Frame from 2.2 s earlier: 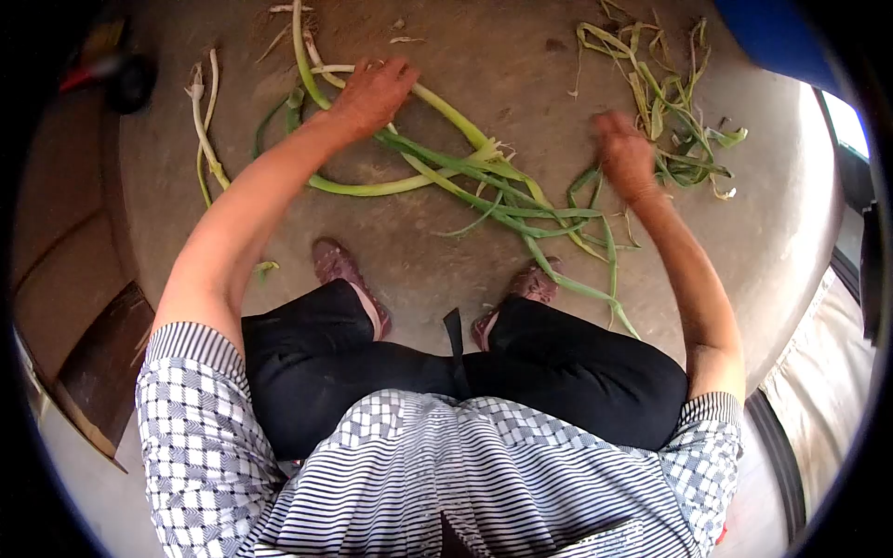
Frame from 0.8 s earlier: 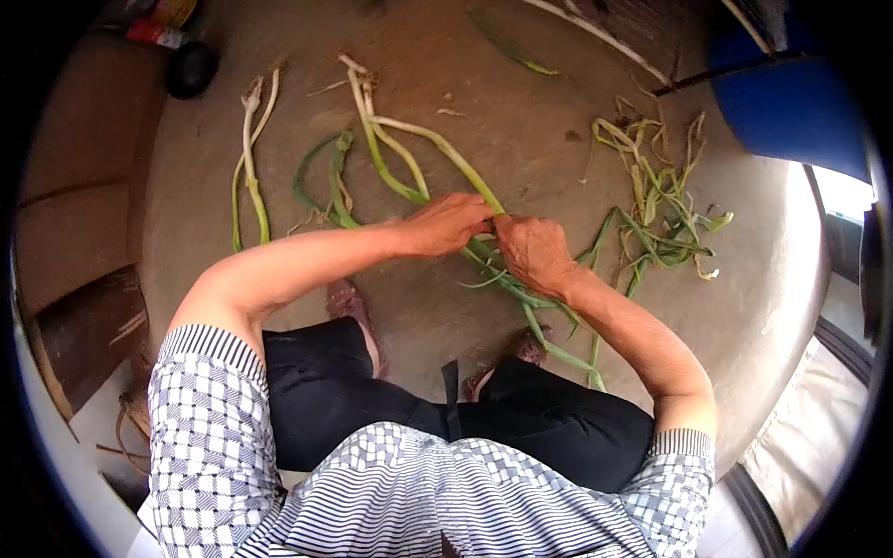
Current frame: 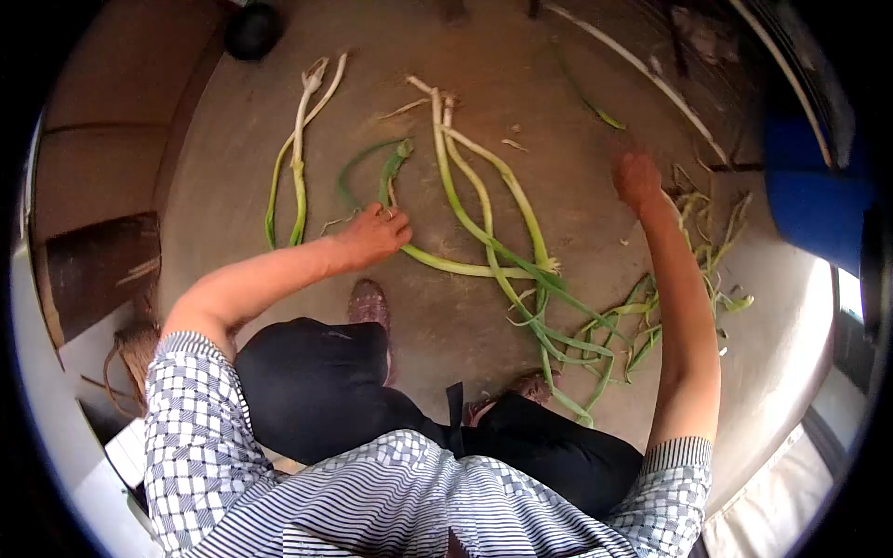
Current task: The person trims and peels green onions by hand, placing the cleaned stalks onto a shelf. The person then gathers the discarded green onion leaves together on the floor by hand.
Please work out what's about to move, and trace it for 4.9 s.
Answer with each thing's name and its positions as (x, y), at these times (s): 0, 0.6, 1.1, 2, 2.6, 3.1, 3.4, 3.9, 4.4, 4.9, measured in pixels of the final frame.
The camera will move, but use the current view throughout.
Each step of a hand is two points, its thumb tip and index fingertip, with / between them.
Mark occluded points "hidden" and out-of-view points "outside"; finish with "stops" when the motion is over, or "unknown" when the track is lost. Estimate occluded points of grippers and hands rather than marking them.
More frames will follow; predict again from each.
bunch of green onions: (500, 237) (500, 237) (500, 237) (500, 237) (500, 237) (500, 237) (500, 237) (489, 198) (500, 171) (486, 198)
thick green onion: (407, 248) (417, 257) (481, 207) (458, 201) (427, 194) (485, 198) (476, 215) (451, 196) (469, 136) hidden
pair of green onions: (294, 160) (294, 160) (294, 160) (294, 160) (294, 160) (294, 160) (294, 160) (291, 167) (399, 179) hidden
left hand: (387, 241)/(406, 229) (399, 249)/(411, 243) (422, 168)/(409, 132) (478, 199)/(489, 190) (458, 193)/(457, 192) (484, 226)/(516, 207) (320, 173)/(295, 149) (305, 195)/(275, 177) (418, 184)/(421, 177) (489, 279)/(485, 231)
right hand: (624, 168)/(620, 143) (542, 185)/(538, 155) (473, 235)/(477, 232) (489, 175)/(501, 164) (732, 213)/(730, 212) (641, 291)/(647, 266) (559, 246)/(577, 198) (505, 231)/(499, 168) (499, 194)/(506, 177) (473, 227)/(490, 213)

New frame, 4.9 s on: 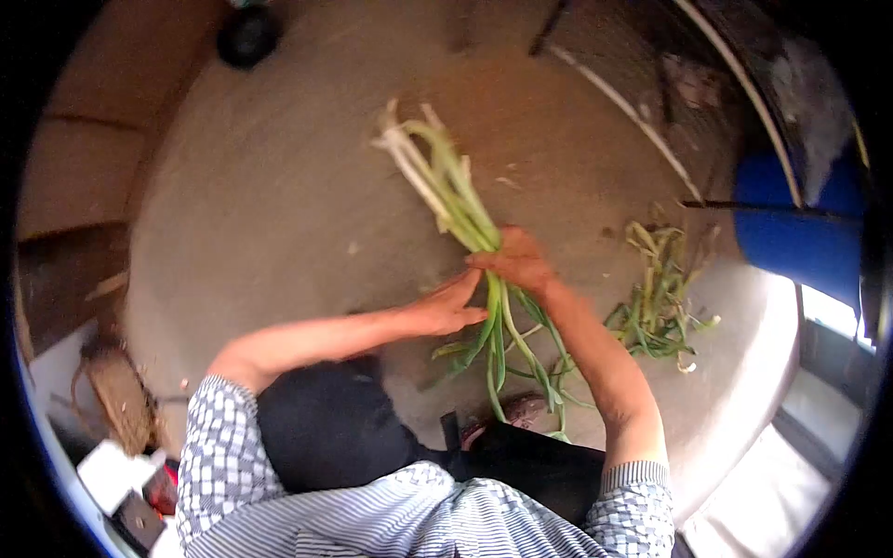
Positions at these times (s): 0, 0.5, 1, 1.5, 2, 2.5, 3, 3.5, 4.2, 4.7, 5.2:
bunch of green onions: (479, 234) (678, 207) (667, 65) (663, 99) stops
pile of green onion leaves: (656, 296) (656, 296) (656, 296) (656, 296) (656, 296) (656, 296) (656, 296) (656, 296) (656, 296) (656, 296) (604, 320)
left hand: (487, 310)/(480, 266) (419, 231)/(422, 183) (410, 242)/(417, 184) (414, 252)/(421, 191) (434, 243)/(433, 183) (431, 239)/(430, 182) (433, 247)/(428, 184) (425, 245)/(429, 184) (424, 245)/(431, 180) (437, 244)/(438, 185) (597, 327)/(597, 284)
right hand: (472, 262)/(484, 249) (675, 222)/(678, 211) (686, 76)/(683, 45) (624, 267)/(631, 240) (632, 214)/(645, 192) (583, 93)/(600, 79) (630, 138)/(645, 134) (610, 237)/(623, 215) (636, 188)/(653, 177) (653, 340)/(669, 327) (583, 350)/(601, 333)

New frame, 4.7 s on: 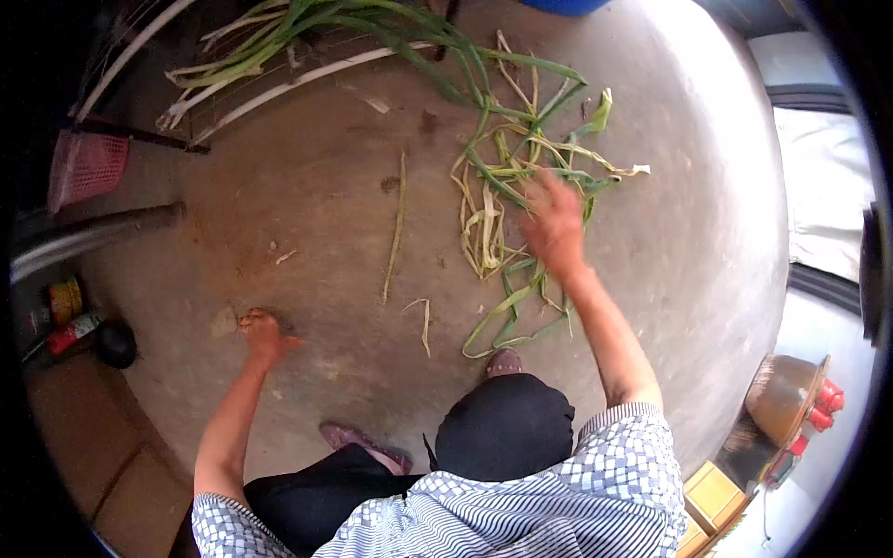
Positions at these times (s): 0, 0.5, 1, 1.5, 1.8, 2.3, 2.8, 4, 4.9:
thin green onion: hidden hidden hidden (500, 260) (468, 314) (260, 384) (284, 413) (264, 400) (286, 368)
pile of green onion leaves: (513, 202) (468, 250) (443, 301) (406, 340) stops
left hand: (297, 341)/(256, 308) (457, 270)/(416, 236) (401, 346)/(400, 316) (497, 281)/(489, 273) (453, 347)/(451, 360) (267, 404)/(279, 387) (295, 431)/(299, 415) (273, 413)/(280, 395) (306, 397)/(300, 349)
right hand: (527, 216)/(527, 190) (468, 300)/(473, 264) (514, 183)/(505, 173) (536, 230)/(530, 228) (546, 225)/(540, 226) (464, 279)/(439, 245) (320, 263)/(320, 264) (450, 141)/(445, 139) (317, 372)/(320, 366)

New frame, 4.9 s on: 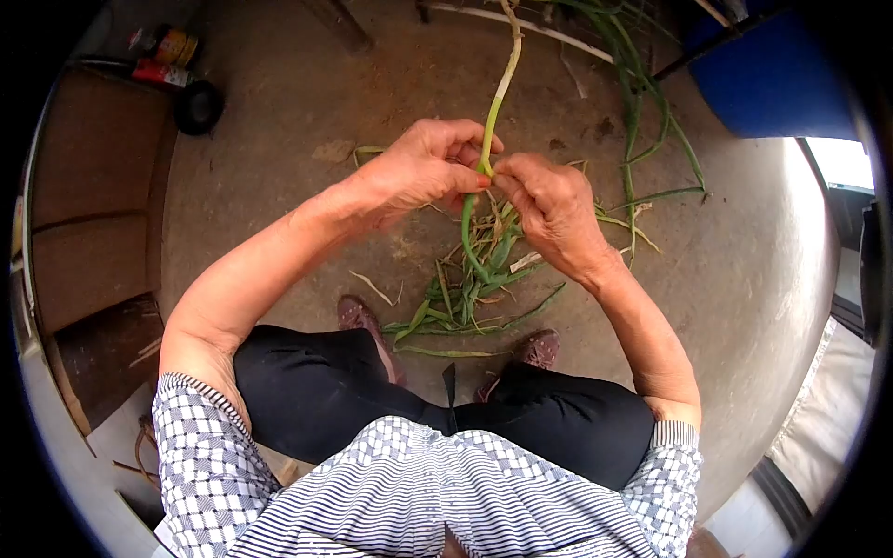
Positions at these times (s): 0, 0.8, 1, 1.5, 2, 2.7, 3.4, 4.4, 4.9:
thin green onion: (486, 160) (474, 226) (480, 220) (519, 178) (517, 175) (516, 175) (486, 163) (493, 202) (485, 178)
left hand: (489, 190)/(503, 160) (468, 260)/(494, 221) (482, 252)/(505, 210) (512, 185)/(510, 177) (514, 181)/(511, 175) (518, 183)/(513, 186) (480, 172)/(474, 189) (487, 205)/(467, 220) (474, 185)/(460, 185)
right hand: (513, 179)/(514, 179) (653, 170)/(662, 164) (597, 181)/(586, 169) (537, 163)/(537, 186) (538, 170)/(533, 186) (538, 176)/(541, 185) (590, 167)/(588, 177) (638, 145)/(637, 148) (628, 151)/(622, 123)

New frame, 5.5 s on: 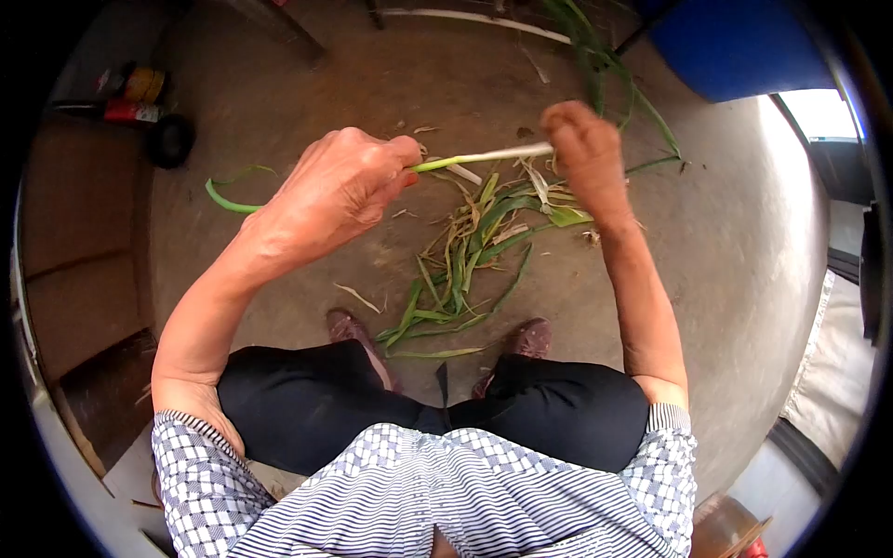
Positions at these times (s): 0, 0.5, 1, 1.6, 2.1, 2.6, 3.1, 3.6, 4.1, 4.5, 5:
thin green onion: (426, 166) (361, 146) (334, 132) outside hidden hidden hidden hidden hidden hidden hidden
pile of green onion leaves: (472, 248) (472, 248) (472, 248) (472, 248) (472, 248) (472, 248) (472, 248) (490, 204) (460, 204) (455, 218) (443, 221)
left hand: (408, 172)/(404, 168) (319, 58)/(341, 57) (281, 57)/(301, 53) (347, 16)/(358, 25) unknown
right hand: (557, 130)/(552, 124) (444, 166)/(414, 169) (444, 218)/(433, 227) (496, 210)/(498, 182) (514, 192)/(511, 176) unknown

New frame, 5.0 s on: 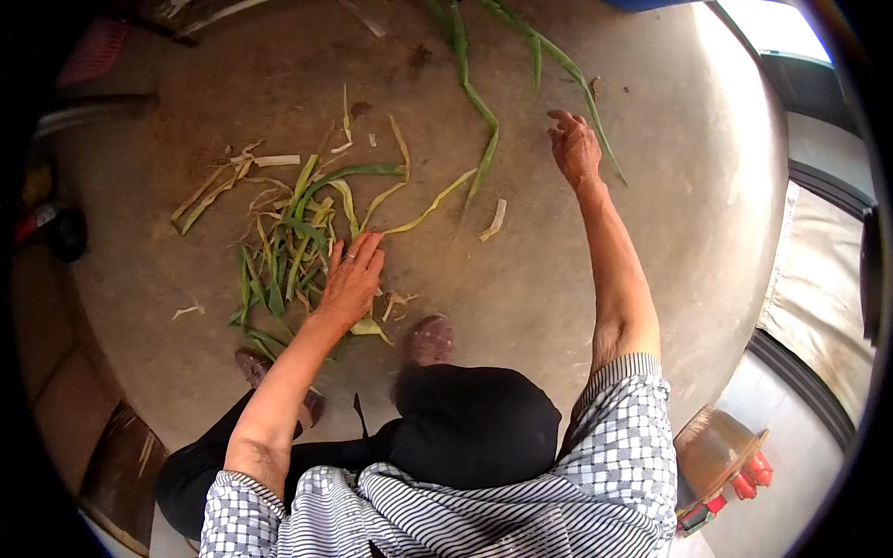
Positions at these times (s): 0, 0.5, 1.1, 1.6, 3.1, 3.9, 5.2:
pile of green onion leaves: (300, 230) (300, 230) (300, 230) (292, 262) (380, 214) (394, 140) (197, 150)
left hand: (370, 280)/(378, 253) (367, 277)/(376, 256) (340, 352)/(355, 362) (277, 269)/(302, 260) (308, 256)/(307, 236) (269, 191)/(263, 174) (155, 223)/(132, 210)
right hand: (553, 135)/(550, 120) (483, 246)/(480, 235) (330, 67)/(330, 59) (346, 277)/(308, 233) (356, 186)/(364, 172) (383, 118)/(413, 96) (182, 151)/(159, 141)

